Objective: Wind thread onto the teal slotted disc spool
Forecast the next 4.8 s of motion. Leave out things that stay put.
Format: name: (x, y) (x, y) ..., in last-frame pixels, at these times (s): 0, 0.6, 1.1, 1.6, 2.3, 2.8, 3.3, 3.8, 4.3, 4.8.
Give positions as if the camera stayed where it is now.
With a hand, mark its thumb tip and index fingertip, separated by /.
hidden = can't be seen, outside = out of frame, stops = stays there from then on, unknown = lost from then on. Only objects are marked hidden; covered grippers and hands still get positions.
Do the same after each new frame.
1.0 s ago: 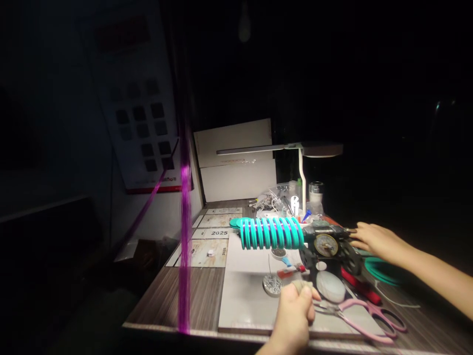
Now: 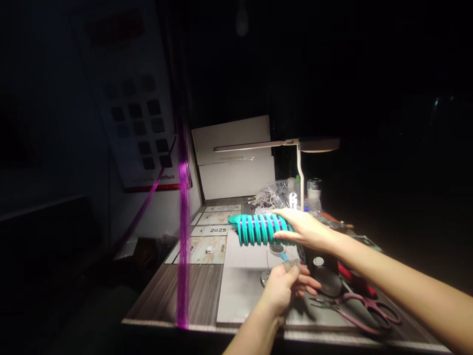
left hand: (301, 265)/(306, 273) (287, 247)/(287, 251) (284, 250)/(284, 251) (279, 252)/(277, 247) (296, 250)/(291, 255) (303, 259)/(298, 266) (300, 258)/(297, 264) (298, 251)/(294, 257) (290, 251)/(292, 252) (280, 235)/(283, 242)
right hand: (274, 234)/(270, 213) (274, 236)/(270, 214) (274, 233)/(270, 215) (274, 232)/(270, 216) (272, 225)/(278, 219) (269, 211)/(280, 217) (280, 238)/(278, 215) (279, 232)/(281, 221) (280, 231)/(280, 221) (277, 224)/(283, 225)

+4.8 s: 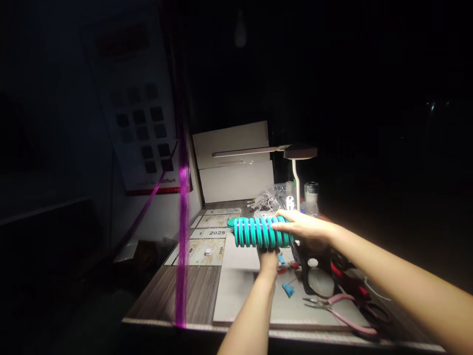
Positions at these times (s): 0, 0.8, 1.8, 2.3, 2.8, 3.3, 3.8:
left hand: (277, 238)/(280, 244) (295, 249)/(295, 252) (298, 248)/(298, 256) (282, 242)/(285, 249) outside (261, 230)/(264, 220) (261, 231)/(263, 220)
right hand: (273, 225)/(278, 227) (273, 229)/(275, 224) (273, 227)/(277, 226) (272, 226)/(277, 227) (287, 230)/(281, 215) (274, 226)/(271, 224) (276, 225)/(271, 222)

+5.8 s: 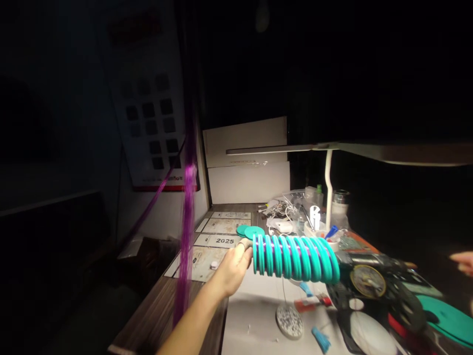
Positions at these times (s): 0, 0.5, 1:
left hand: (251, 245)/(258, 252) (250, 249)/(249, 234) (252, 254)/(260, 245)

